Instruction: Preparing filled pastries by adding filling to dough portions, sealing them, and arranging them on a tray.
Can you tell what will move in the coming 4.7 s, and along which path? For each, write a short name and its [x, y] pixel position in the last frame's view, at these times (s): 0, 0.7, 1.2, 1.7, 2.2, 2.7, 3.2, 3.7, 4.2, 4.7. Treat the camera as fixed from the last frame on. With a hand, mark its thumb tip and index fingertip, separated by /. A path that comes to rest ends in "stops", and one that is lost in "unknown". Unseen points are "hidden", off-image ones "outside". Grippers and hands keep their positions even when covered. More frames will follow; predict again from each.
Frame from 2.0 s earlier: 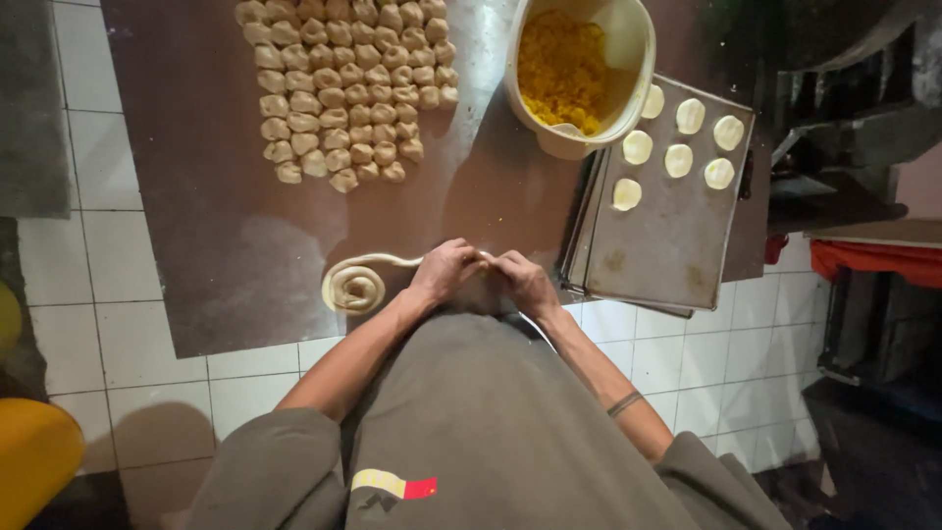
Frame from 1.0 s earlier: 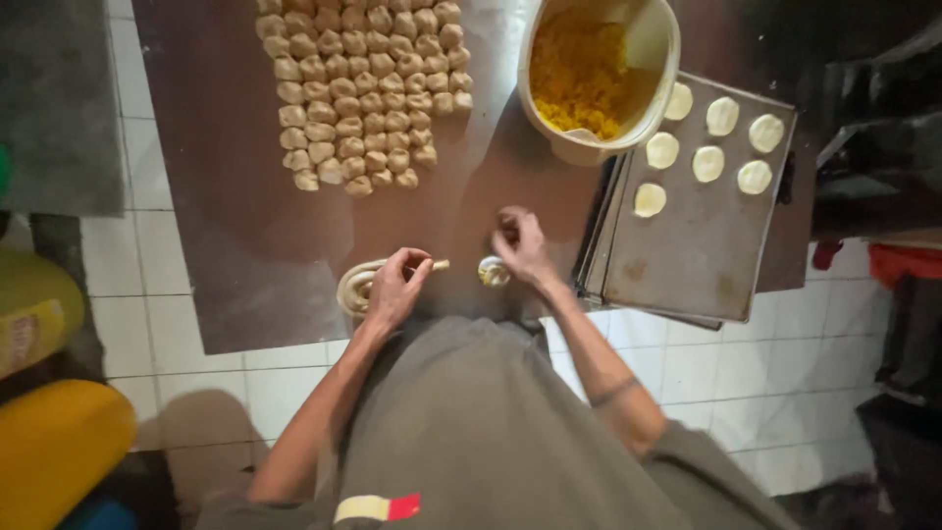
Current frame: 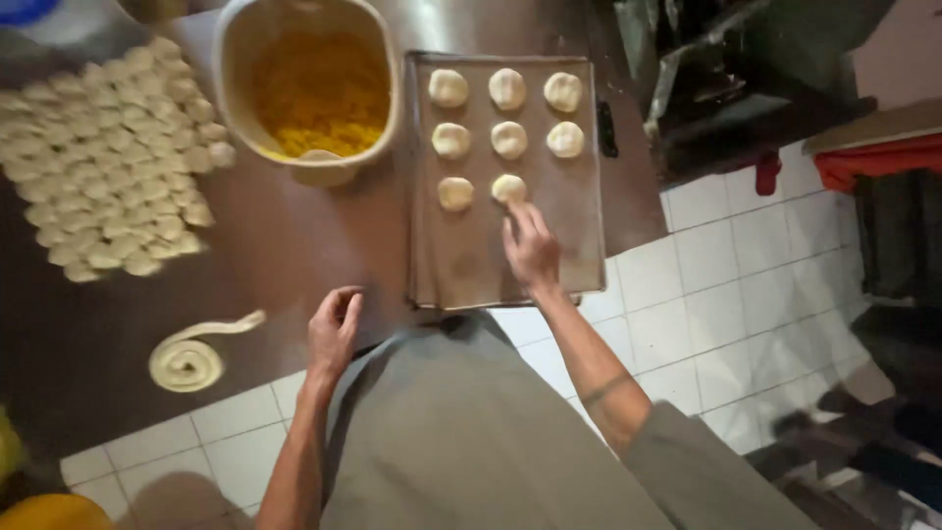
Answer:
small round dough piece: [221, 153] [221, 153] [230, 162] [239, 171] [185, 320] [294, 275] [404, 252] [400, 231] [373, 257] [256, 244]
left hand: [362, 304]/[363, 298] [326, 328]/[329, 319] [159, 325]/[169, 313] [216, 331]/[213, 316] [212, 329]/[237, 323] [274, 321]/[270, 294] [409, 258]/[402, 242] [407, 248]/[384, 221] [404, 272]/[372, 231] [263, 247]/[288, 202]
right hand: [505, 232]/[510, 216] [481, 225]/[498, 188] [315, 302]/[297, 277] [267, 175]/[283, 167] [210, 332]/[206, 318] [302, 273]/[298, 253] [409, 247]/[403, 233] [408, 243]/[405, 222] [376, 271]/[364, 260] [313, 261]/[304, 260]

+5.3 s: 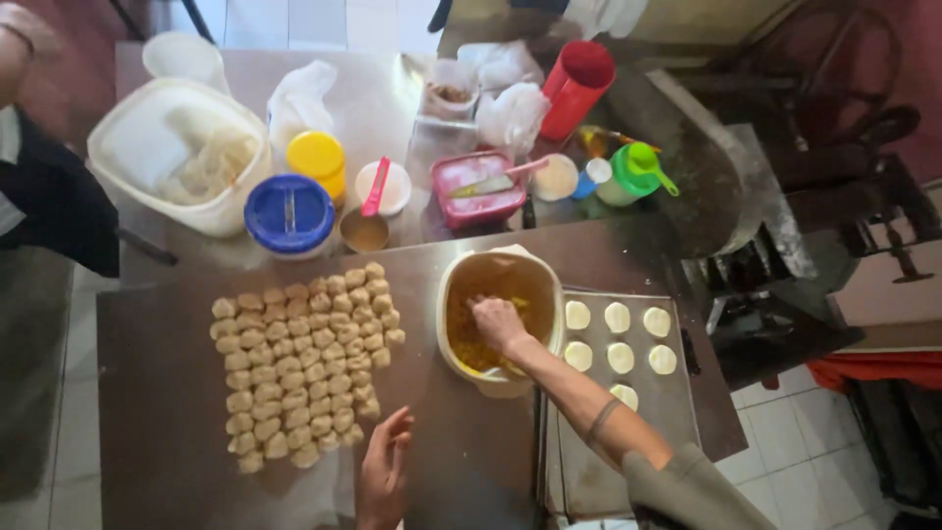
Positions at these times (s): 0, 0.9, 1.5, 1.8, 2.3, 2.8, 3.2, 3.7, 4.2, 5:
small round dough piece: [511, 385] [494, 297] [524, 324] [521, 336] [514, 333] [517, 335] [534, 371] [508, 456] [459, 513] [446, 521]
left hand: [403, 436]/[406, 411] [438, 478]/[440, 457] [487, 407]/[479, 382] [472, 301]/[510, 311] [509, 328]/[495, 319] [500, 326]/[486, 321] [514, 354]/[495, 348] [483, 439]/[471, 424] [448, 490]/[448, 479] [463, 517]/[457, 514]
right hand: [479, 312]/[468, 306] [487, 294]/[483, 283] [509, 316]/[505, 305] [513, 327]/[503, 313] [508, 328]/[503, 319] [512, 346]/[504, 316] [524, 392]/[517, 337] [514, 451]/[507, 449] [460, 513]/[459, 507] [466, 522]/[460, 511]

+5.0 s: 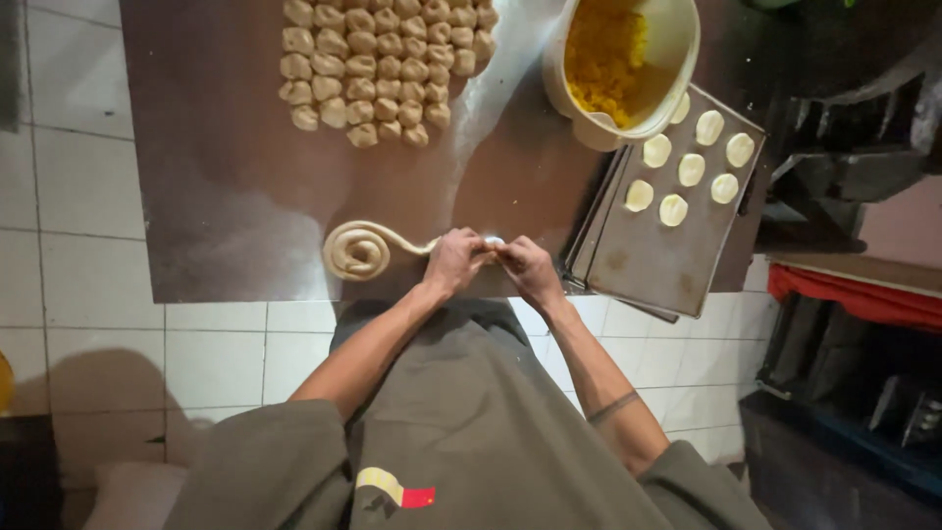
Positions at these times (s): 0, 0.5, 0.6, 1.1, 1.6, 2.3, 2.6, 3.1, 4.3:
small round dough piece: [493, 244] [492, 248] [492, 248] [505, 258] [730, 237] [722, 234] [713, 234] [702, 236] [702, 236]
left hand: [495, 256]/[489, 253] [480, 246]/[478, 230] [457, 240]/[458, 227] [464, 233]/[467, 220] [580, 244]/[585, 234] [646, 235]/[644, 197] [629, 233]/[624, 195] [626, 232]/[619, 195] [433, 247]/[434, 239]
right hand: [499, 259]/[496, 249] [515, 212]/[528, 206] [510, 191]/[521, 184] [509, 273]/[517, 255] [715, 266]/[722, 260] [679, 246]/[711, 223] [670, 248]/[702, 224] [626, 234]/[649, 200] [429, 118]/[463, 105]

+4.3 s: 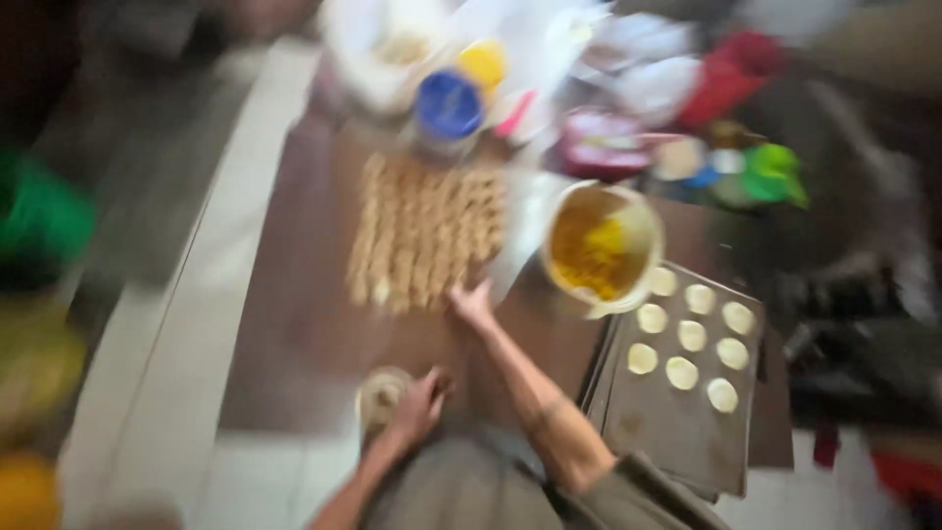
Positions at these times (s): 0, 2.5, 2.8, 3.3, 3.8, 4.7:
small round dough piece: hidden [503, 349] [506, 361] [544, 398] [589, 395] hidden
left hand: [447, 391]/[449, 383] [435, 367]/[438, 358] [480, 364]/[482, 355] [542, 397]/[531, 377] [586, 404]/[574, 386] [604, 376]/[606, 368]
right hand: [451, 283]/[481, 274] [505, 343]/[501, 332] [520, 356]/[513, 349] [560, 399]/[548, 387] [591, 400]/[577, 395] [558, 378]/[548, 366]

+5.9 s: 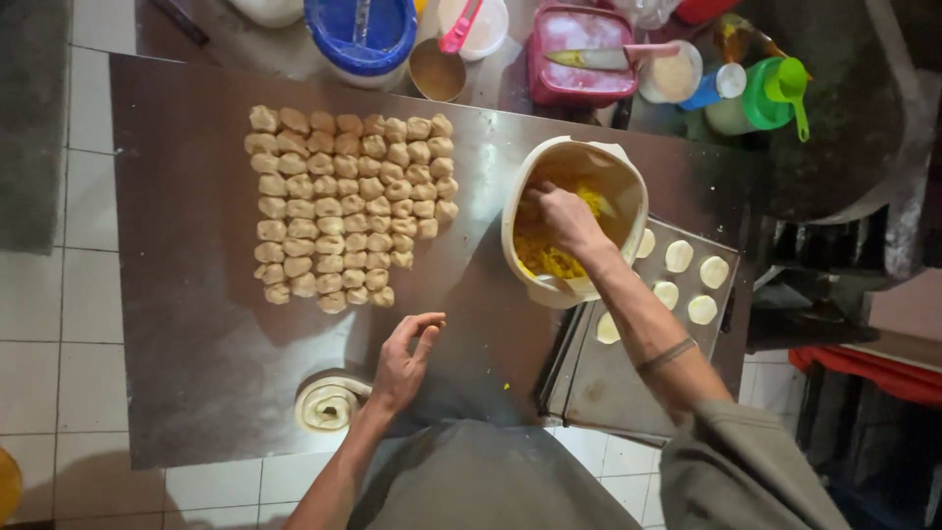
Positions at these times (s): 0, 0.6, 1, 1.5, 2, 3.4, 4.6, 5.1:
small round dough piece: hidden [544, 189] [542, 187] [554, 188] [584, 257] [480, 400] [442, 402] [449, 398]
left hand: [436, 327]/[444, 315] [449, 354]/[457, 341] [477, 366]/[482, 354] [473, 360]/[478, 347] [568, 227]/[580, 233] [475, 391]/[466, 369] [444, 396]/[442, 388] [445, 398]/[439, 394]
right hand: [533, 212]/[528, 201] [539, 206]/[541, 190] [527, 199]/[534, 181] [540, 194]/[546, 180] [582, 252]/[577, 238] [492, 415]/[490, 408] [446, 417]/[444, 401] [453, 395]/[456, 387]

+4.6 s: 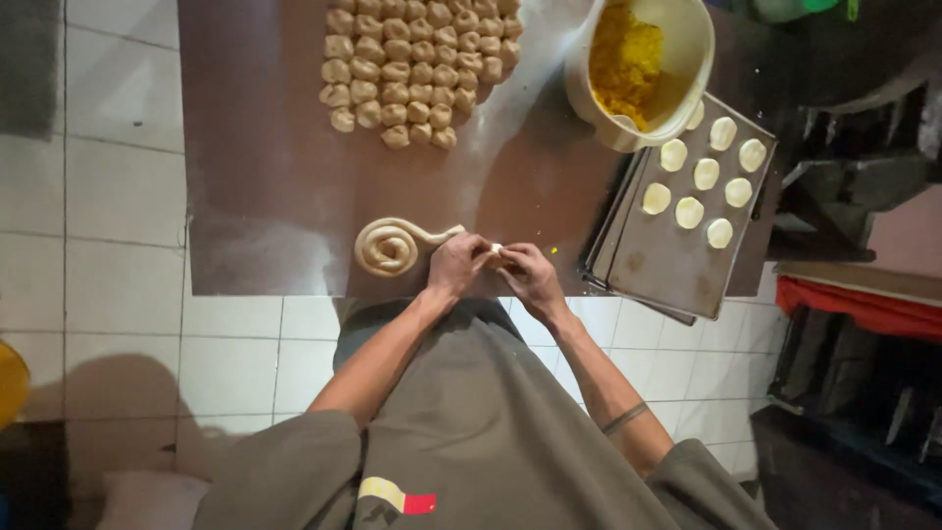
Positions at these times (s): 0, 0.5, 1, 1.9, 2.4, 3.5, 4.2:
small round dough piece: [496, 253] [499, 256] [563, 253] [687, 248] [639, 243] stops
small round dough piece: hidden hidden hidden hidden hidden [463, 130] [447, 232]
left hand: [493, 256]/[491, 248] [493, 260]/[487, 256] [431, 261]/[435, 247] [518, 247]/[526, 238] [546, 282]/[546, 270] [399, 214]/[402, 199] [444, 237]/[448, 245]
right hand: [499, 268]/[498, 252] [501, 257]/[503, 250] [492, 203]/[496, 196] [661, 286]/[663, 279] [596, 268]/[618, 237] [436, 139]/[453, 136] [450, 247]/[450, 233]

